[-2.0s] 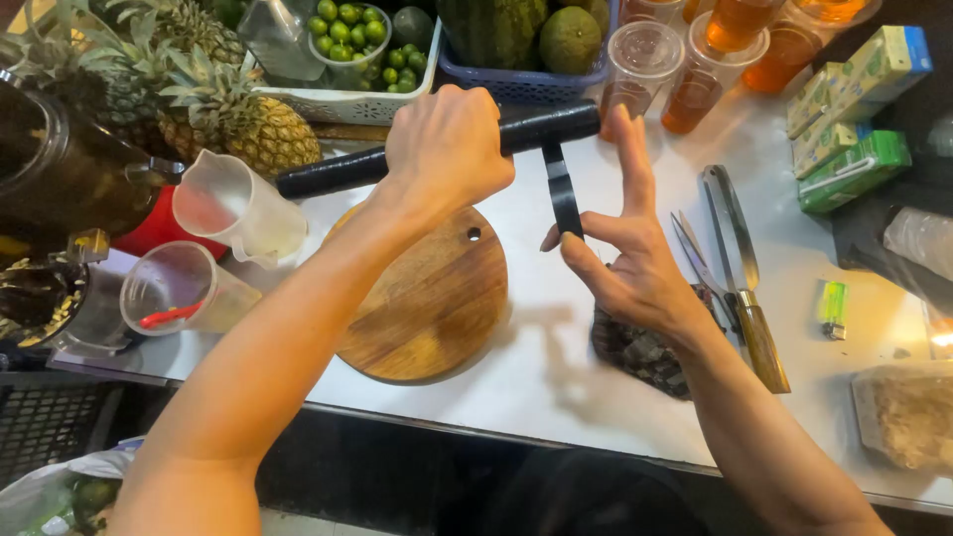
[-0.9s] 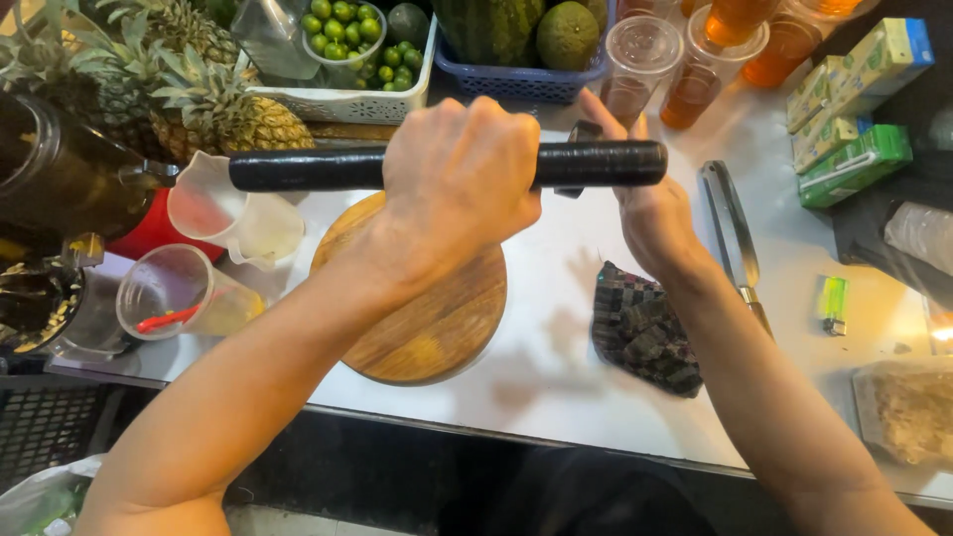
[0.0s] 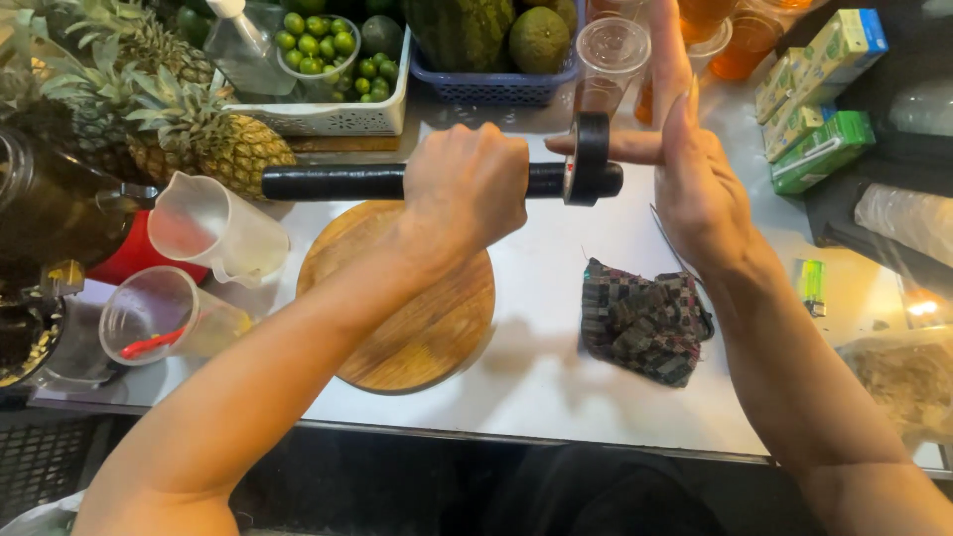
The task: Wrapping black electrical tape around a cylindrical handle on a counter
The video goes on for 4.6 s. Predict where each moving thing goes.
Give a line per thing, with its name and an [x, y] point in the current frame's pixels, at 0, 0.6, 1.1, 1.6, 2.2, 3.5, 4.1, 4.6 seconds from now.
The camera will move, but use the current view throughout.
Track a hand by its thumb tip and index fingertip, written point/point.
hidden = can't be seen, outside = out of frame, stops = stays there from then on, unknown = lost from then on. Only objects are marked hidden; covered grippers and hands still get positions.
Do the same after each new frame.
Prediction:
black taped cylindrical handle: [442, 180] [441, 175] [424, 139] [460, 194] [434, 145] [445, 172] [428, 148] [468, 207]
black electrical tape roll: [587, 158] [555, 148] [543, 203] [577, 126] [542, 175] [541, 130] [528, 196] [551, 115]
left hand: [492, 185]/[497, 184] [509, 182]/[502, 170] [468, 144]/[471, 133] [500, 196]/[510, 196] [494, 155]/[488, 135] [491, 157]/[500, 161] [463, 138]/[479, 142] [493, 206]/[513, 212]
right hand: [682, 104]/[559, 129] [618, 119]/[581, 77] [600, 218]/[541, 169] [663, 52]/[554, 92] [591, 168]/[585, 100] [595, 103]/[563, 69] [587, 206]/[512, 210] [614, 38]/outside

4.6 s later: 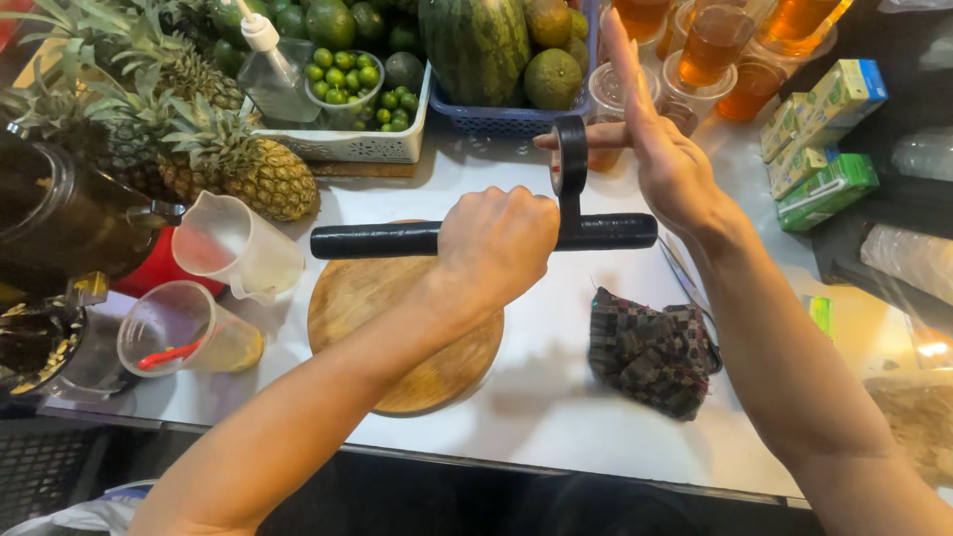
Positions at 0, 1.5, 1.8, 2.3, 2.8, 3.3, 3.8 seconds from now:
black taped cylindrical handle: [484, 237] [484, 242] [481, 230] [498, 204] [540, 183] [590, 161] [575, 155]
black electrical tape roll: [569, 156] [569, 160] [550, 193] [563, 219] [551, 258] [555, 244] [531, 233]
left hand: [508, 237]/[527, 243] [507, 237]/[519, 245] [507, 223]/[519, 221] [520, 224]/[524, 227] [534, 213]/[555, 153] [509, 259]/[512, 266] [563, 268]/[561, 246]
right hand: [631, 90]/[614, 21] [646, 88]/[623, 23] [606, 170]/[552, 155] [557, 252]/[549, 194] [576, 232]/[563, 244] [601, 205]/[574, 210] [566, 231]/[548, 235]

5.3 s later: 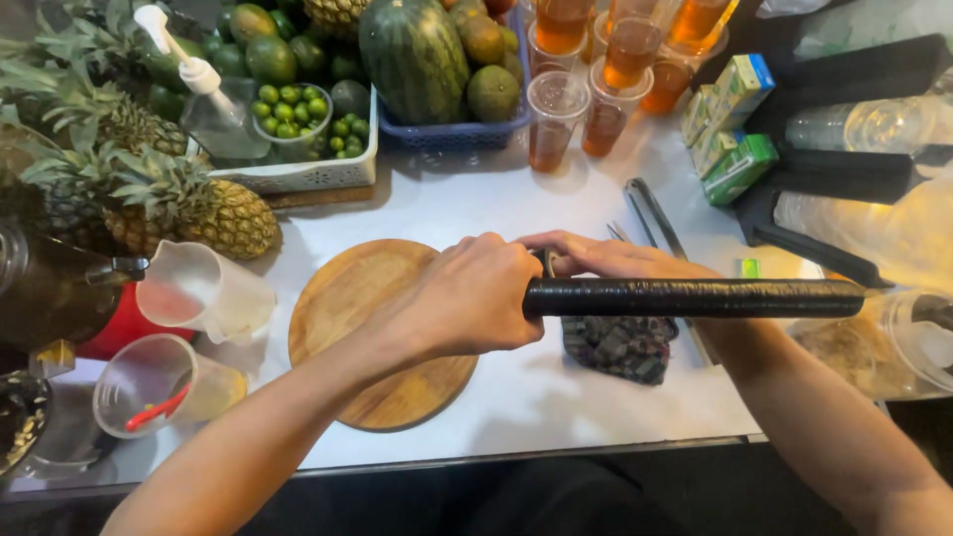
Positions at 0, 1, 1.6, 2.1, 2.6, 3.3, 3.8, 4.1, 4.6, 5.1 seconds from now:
black taped cylindrical handle: [655, 298] [593, 264] [573, 157] [635, 222] [632, 308] [581, 182] [614, 186] [579, 174] [483, 169] [479, 167]
black electrical tape roll: [545, 264] [515, 247] [522, 252] [527, 234] [535, 218] [541, 257] [529, 247] [513, 242] [533, 188] [540, 172]
left hand: [537, 319]/[513, 312] [480, 279]/[470, 273] [475, 194]/[463, 185] [480, 251]/[475, 250] [485, 304]/[475, 312] [460, 217]/[462, 213] [501, 242]/[464, 247] [496, 243]/[479, 231] [523, 201]/[518, 226] [532, 201]/[542, 201]
right hand: [568, 243]/[519, 245] [559, 228]/[495, 267] [531, 314]/[512, 290] [543, 259]/[541, 269] [565, 222]/[507, 206] [576, 305]/[522, 290] [546, 264]/[517, 268] [530, 275]/[506, 228] [542, 233]/[566, 176] [536, 242]/[539, 208]

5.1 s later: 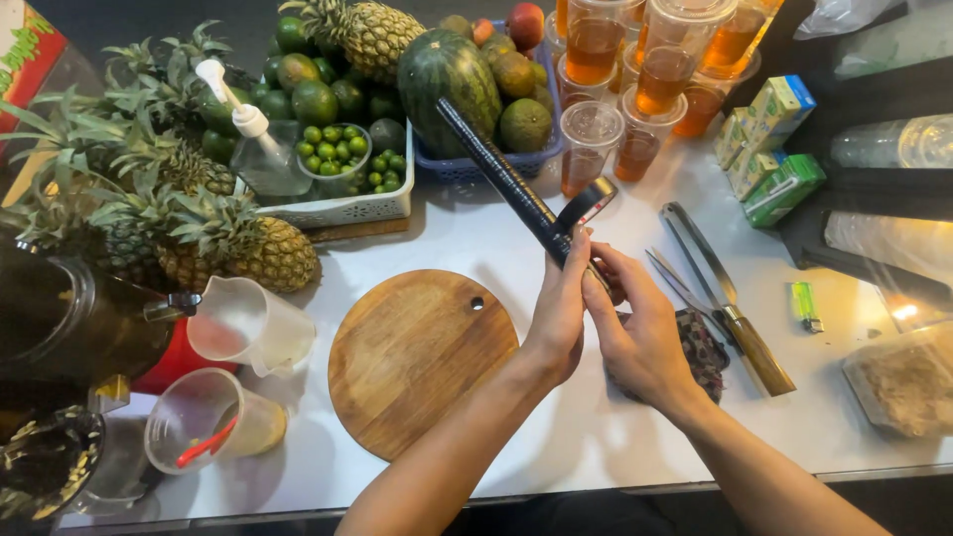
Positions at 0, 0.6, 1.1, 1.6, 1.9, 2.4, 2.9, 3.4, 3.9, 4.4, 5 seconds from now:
black taped cylindrical handle: [524, 201] [560, 279] [581, 279] [548, 278] [532, 225] [550, 248] [585, 298] [534, 196] [551, 250] [588, 295] [534, 204]
black electrical tape roll: [587, 204] [583, 219] [603, 220] [599, 217] [593, 256] [641, 272] [632, 214] [592, 267] [660, 244] [644, 215] [591, 278]
left hand: [580, 233]/[587, 231] [588, 299]/[551, 307] [590, 291]/[560, 307] [548, 287]/[539, 299] [532, 238]/[523, 240] [546, 249]/[554, 254] [573, 300]/[565, 300] [513, 205]/[516, 205] [550, 246]/[557, 252] [576, 291]/[574, 299] [519, 204]/[533, 210]
right hand: [587, 274]/[587, 240] [674, 223]/[642, 227] [595, 274]/[586, 219] [593, 255]/[581, 242] [570, 305]/[563, 280] [664, 323]/[608, 280] [652, 251]/[596, 210] [598, 340]/[568, 300] [684, 302]/[619, 232] [666, 260]/[624, 247] [624, 344]/[564, 305]

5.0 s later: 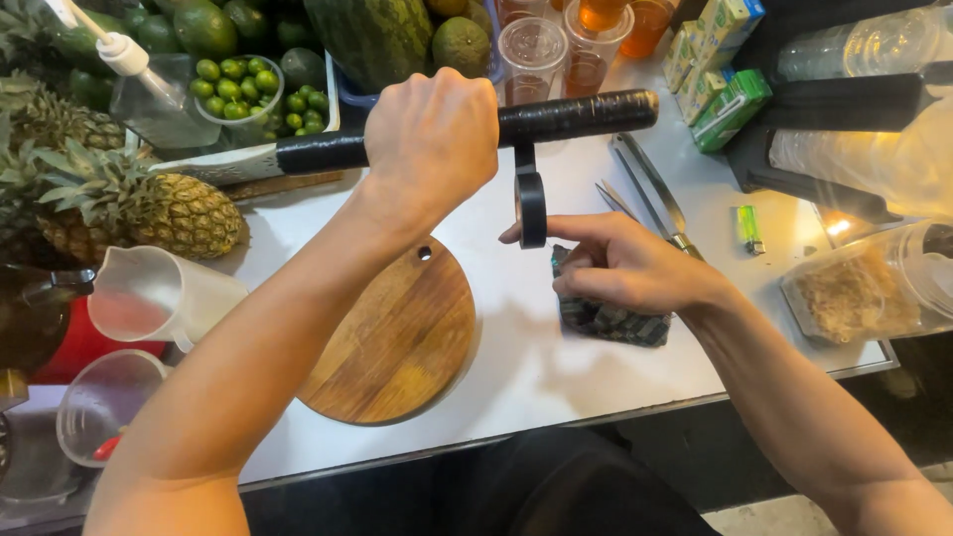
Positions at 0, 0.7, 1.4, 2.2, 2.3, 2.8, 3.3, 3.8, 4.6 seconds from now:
black taped cylindrical handle: [468, 132] [516, 215] [477, 139] [524, 217] [523, 209] [521, 189] [551, 174] [510, 161] [536, 210]
black electrical tape roll: [530, 210] [573, 124] [526, 214] [554, 128] [550, 130] [540, 154] [553, 144] [539, 185] [599, 166]
left hand: [451, 133]/[467, 140] [503, 211]/[516, 220] [458, 140]/[480, 145] [511, 205]/[518, 220] [504, 203]/[515, 211] [493, 208]/[507, 191] [501, 222]/[485, 221] [466, 190]/[445, 191] [498, 217]/[493, 213]
right hand: [568, 278]/[503, 242] [598, 144]/[539, 111] [549, 278]/[501, 242] [582, 137]/[522, 126] [570, 150]/[521, 125] [535, 212]/[533, 201] [557, 195]/[527, 165] [517, 234]/[516, 216] [625, 205]/[546, 167]

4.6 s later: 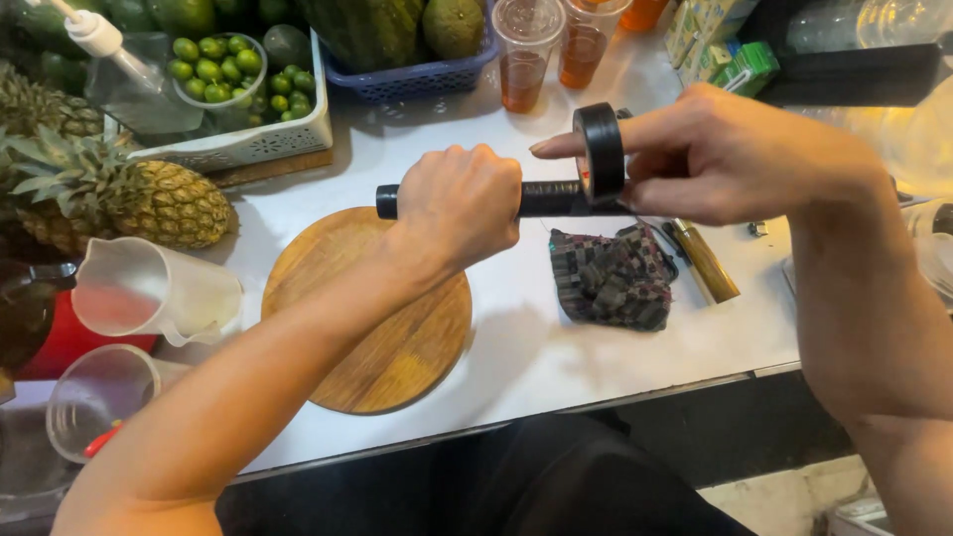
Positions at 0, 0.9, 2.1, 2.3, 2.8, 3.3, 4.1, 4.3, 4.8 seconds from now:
black taped cylindrical handle: [533, 198] [517, 128] [555, 154] [528, 125] [531, 156] [557, 214] [522, 131] [533, 165] [553, 213]
black electrical tape roll: [599, 153] [535, 194] [548, 128] [537, 176] [558, 173] [563, 119] [536, 207] [546, 183] [551, 131]
left hand: [493, 207]/[488, 202] [446, 153]/[443, 144] [480, 175]/[471, 166] [466, 145]/[455, 138] [481, 170]/[478, 163] [494, 225]/[488, 220] [461, 142]/[464, 142] [486, 181]/[482, 167] [488, 216]/[488, 218]
right hand: [626, 195]/[543, 155] [544, 262]/[491, 228] [554, 205]/[593, 218] [548, 235]/[506, 211] [578, 220]/[516, 186] [576, 141]/[518, 107] [553, 260]/[502, 240] [576, 224]/[510, 189] [567, 147]/[511, 119]

